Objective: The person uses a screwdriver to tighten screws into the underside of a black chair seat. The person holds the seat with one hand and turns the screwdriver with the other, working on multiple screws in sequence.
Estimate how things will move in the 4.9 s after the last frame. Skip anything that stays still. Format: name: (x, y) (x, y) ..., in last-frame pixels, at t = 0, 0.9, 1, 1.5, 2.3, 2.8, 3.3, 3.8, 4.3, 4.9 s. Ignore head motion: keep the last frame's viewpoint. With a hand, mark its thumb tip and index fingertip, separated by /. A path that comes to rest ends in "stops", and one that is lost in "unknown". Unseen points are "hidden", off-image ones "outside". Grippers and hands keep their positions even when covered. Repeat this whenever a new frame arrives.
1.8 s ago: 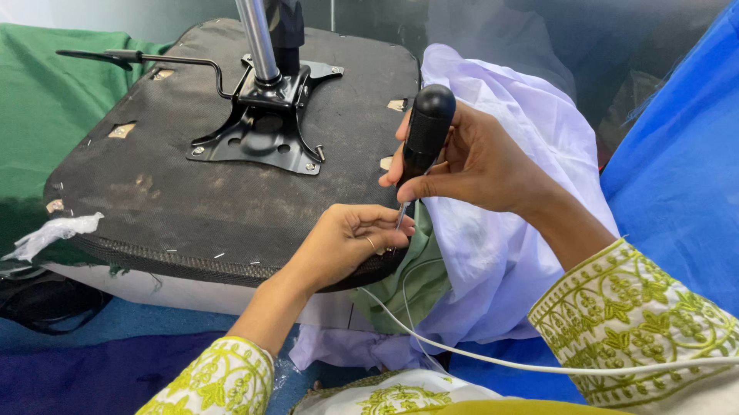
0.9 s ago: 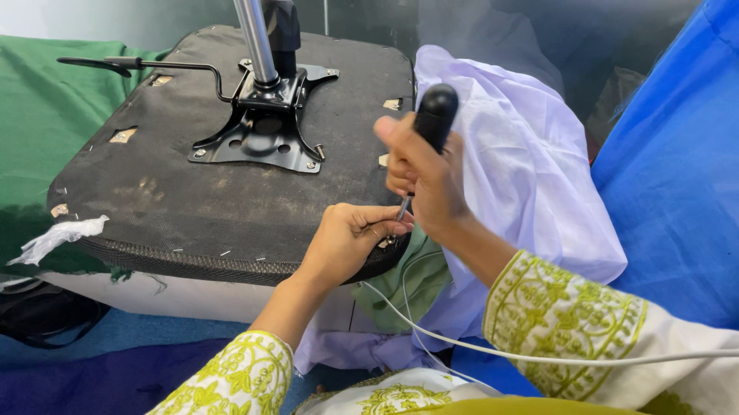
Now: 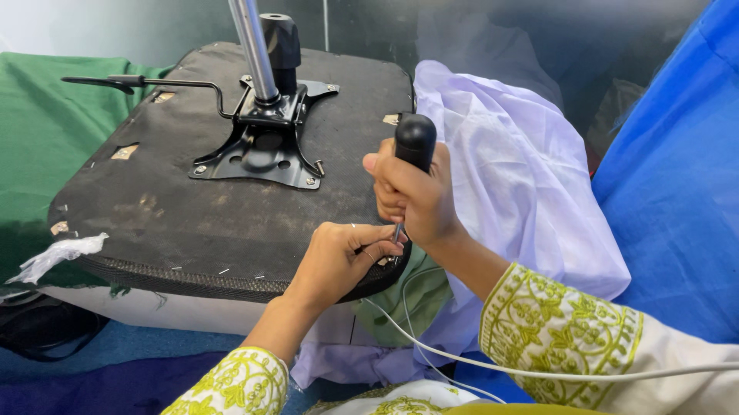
black-handled screwdriver: (410, 167) (401, 160) (411, 157) (417, 164) (419, 175) (419, 169) (407, 167) (399, 166) (426, 169) (425, 163)
left hand: (395, 246)/(398, 236) (392, 244)/(397, 232) (395, 245)/(403, 230) (403, 247)/(407, 243) (394, 255)/(409, 255) (399, 253)/(408, 252) (398, 247)/(404, 241) stops
right hand: (375, 161)/(401, 189) (369, 139)/(384, 157) (376, 129)/(390, 141) (389, 166)/(407, 175) (382, 146)/(397, 173) (380, 151)/(397, 173) (378, 149)/(404, 180) (358, 141)/(376, 163) (403, 171)/(430, 177) (386, 136)/(406, 160)

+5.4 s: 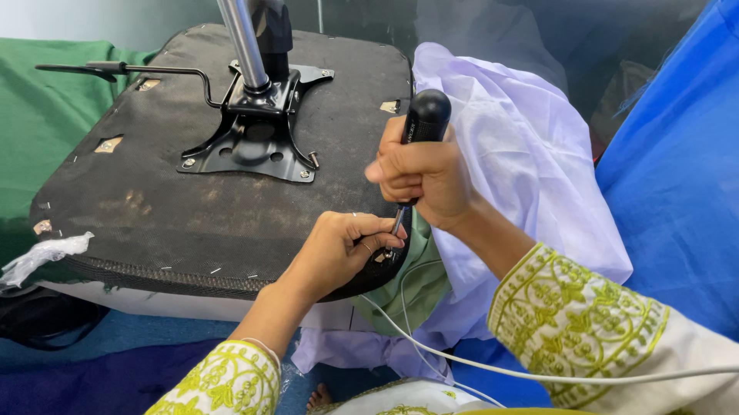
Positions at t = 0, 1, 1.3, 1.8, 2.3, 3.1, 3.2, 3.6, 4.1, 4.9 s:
black-handled screwdriver: (418, 152) (416, 159) (411, 156) (415, 164) (394, 159) (422, 158) (409, 156) (421, 179) (425, 164) (421, 175)
left hand: (394, 239)/(400, 229) (392, 238)/(395, 227) (392, 240)/(395, 228) (397, 243)/(409, 239) (398, 230)/(408, 220) (399, 235)/(416, 229) (397, 231)/(410, 229) (399, 240)/(405, 234) (394, 237)/(401, 240) (391, 237)/(407, 237)
right hand: (377, 168)/(411, 166) (410, 190)/(419, 171) (389, 187)/(386, 145) (414, 196)/(398, 140) (386, 212)/(379, 176) (393, 185)/(420, 165) (375, 176)/(396, 161) (370, 181)/(396, 182) (381, 142)/(410, 160) (384, 222)/(421, 198)

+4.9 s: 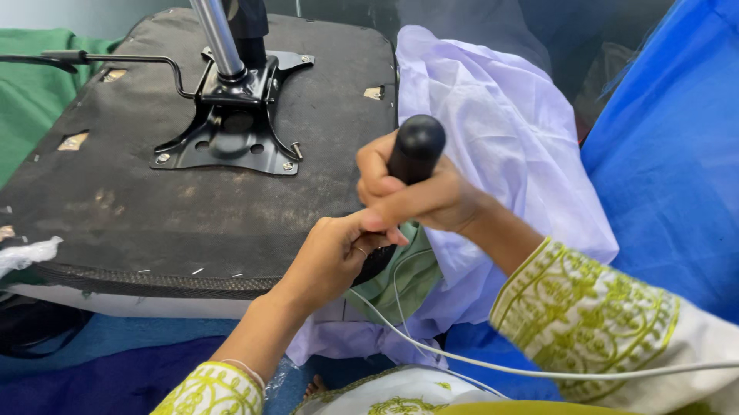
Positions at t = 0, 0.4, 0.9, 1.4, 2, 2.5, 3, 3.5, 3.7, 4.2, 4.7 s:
black-handled screwdriver: (409, 168) (421, 149) (412, 152) (417, 159) (393, 147) (395, 150) (393, 172) (417, 170) (405, 154) (397, 150) (425, 152)
left hand: (381, 233)/(397, 232) (388, 228)/(390, 233) (389, 232)/(386, 239) (388, 234)/(388, 237) (387, 238)/(386, 233) (392, 235)/(391, 219) (395, 242)/(391, 233) (391, 244)/(387, 236) (395, 236)/(403, 231) (385, 222)/(396, 213) (389, 227)/(397, 214)
right hand: (372, 218)/(410, 193) (391, 123)/(406, 157) (378, 137)/(398, 168) (400, 148)/(413, 144) (355, 130)/(372, 143) (351, 139)/(381, 161) (344, 200)/(376, 199) (380, 195)/(407, 188) (375, 156)/(392, 166) (377, 94)/(381, 137) (380, 130)/(393, 153)

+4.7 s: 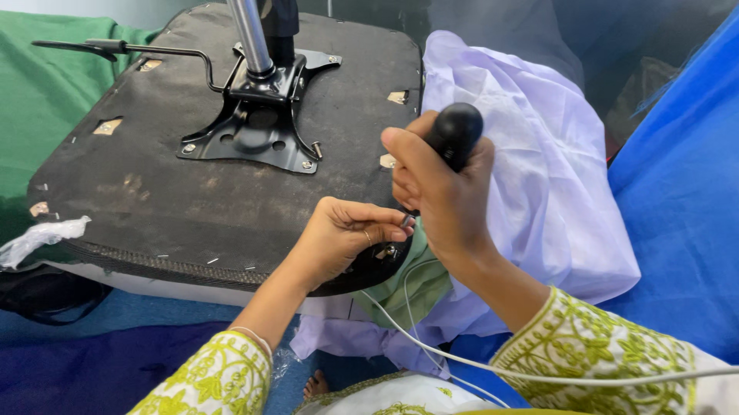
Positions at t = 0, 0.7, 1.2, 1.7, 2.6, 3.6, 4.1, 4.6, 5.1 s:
black-handled screwdriver: (439, 161) (442, 169) (435, 158) (436, 155) (399, 159) (408, 159) (414, 152) (438, 148) (433, 153)
left hand: (397, 232)/(407, 219) (398, 234)/(409, 222) (396, 232)/(409, 226) (392, 228)/(408, 219) (398, 238)/(406, 226) (385, 234)/(397, 224) (396, 239)/(413, 225) (396, 233)/(415, 230) (401, 240)/(414, 239)
right hand: (394, 136)/(406, 161) (400, 136)/(408, 163) (398, 128)/(411, 152) (412, 114)/(425, 141) (369, 123)/(378, 143) (391, 161)/(413, 177) (374, 153)/(401, 168) (412, 128)/(424, 147) (411, 160)/(423, 152)

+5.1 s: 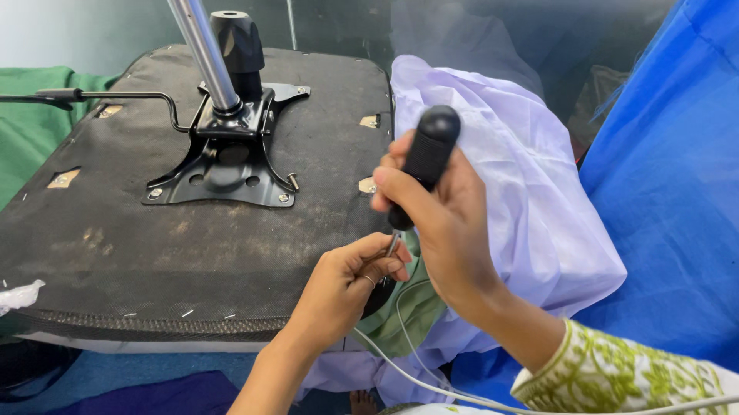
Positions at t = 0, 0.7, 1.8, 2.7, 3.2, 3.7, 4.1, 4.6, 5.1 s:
black-handled screwdriver: (419, 175) (379, 198) (431, 172) (416, 170) (410, 186) (422, 199) (420, 171) (405, 170) (406, 213)
left hand: (395, 264)/(408, 262) (380, 264)/(393, 259) (380, 265)/(394, 252) (377, 264)/(391, 249) (387, 267)/(391, 250) (386, 271)/(394, 256) (388, 265)/(393, 244) (384, 263)/(393, 250) (382, 273)/(389, 267)
right hand: (397, 184)/(408, 176) (327, 200)/(365, 221) (398, 182)/(424, 186) (395, 178)/(404, 166) (375, 194)/(380, 191) (389, 213)/(414, 225) (391, 157)/(410, 130) (372, 145)/(390, 173) (365, 243)/(400, 238)

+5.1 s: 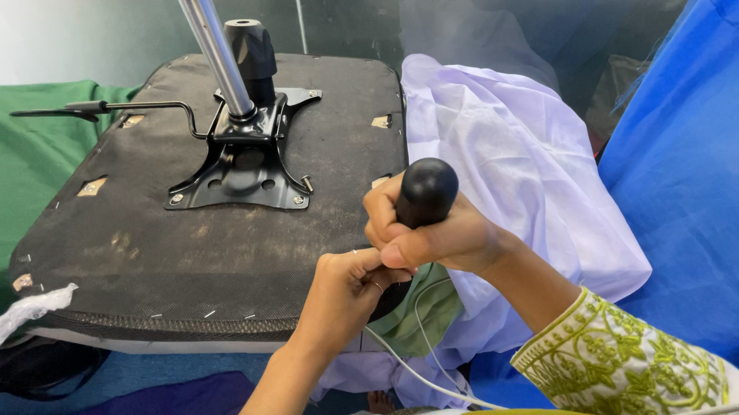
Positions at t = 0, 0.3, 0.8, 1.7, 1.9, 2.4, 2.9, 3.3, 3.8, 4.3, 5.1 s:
black-handled screwdriver: (419, 212) (435, 179) (418, 170) (428, 175) (428, 182) (428, 180) (420, 177) (410, 175) (423, 173) (428, 179) (411, 176)
left hand: (398, 273)/(405, 267) (402, 270)/(407, 248) (401, 276)/(407, 240) (408, 281)/(398, 254) (409, 283)/(401, 256) (407, 285)/(397, 258) (409, 281)/(402, 255) (408, 268)/(402, 255) (402, 265)/(410, 248) (407, 270)/(411, 258) (418, 264)/(418, 253)
right hand: (379, 243)/(413, 237) (400, 156)/(420, 171) (391, 130)/(408, 153) (397, 160)/(410, 166) (403, 203)/(423, 197) (407, 168)/(424, 169) (365, 150)/(394, 175) (370, 158)/(393, 173) (375, 151)/(397, 162) (392, 183)/(416, 183) (375, 171)/(384, 182)

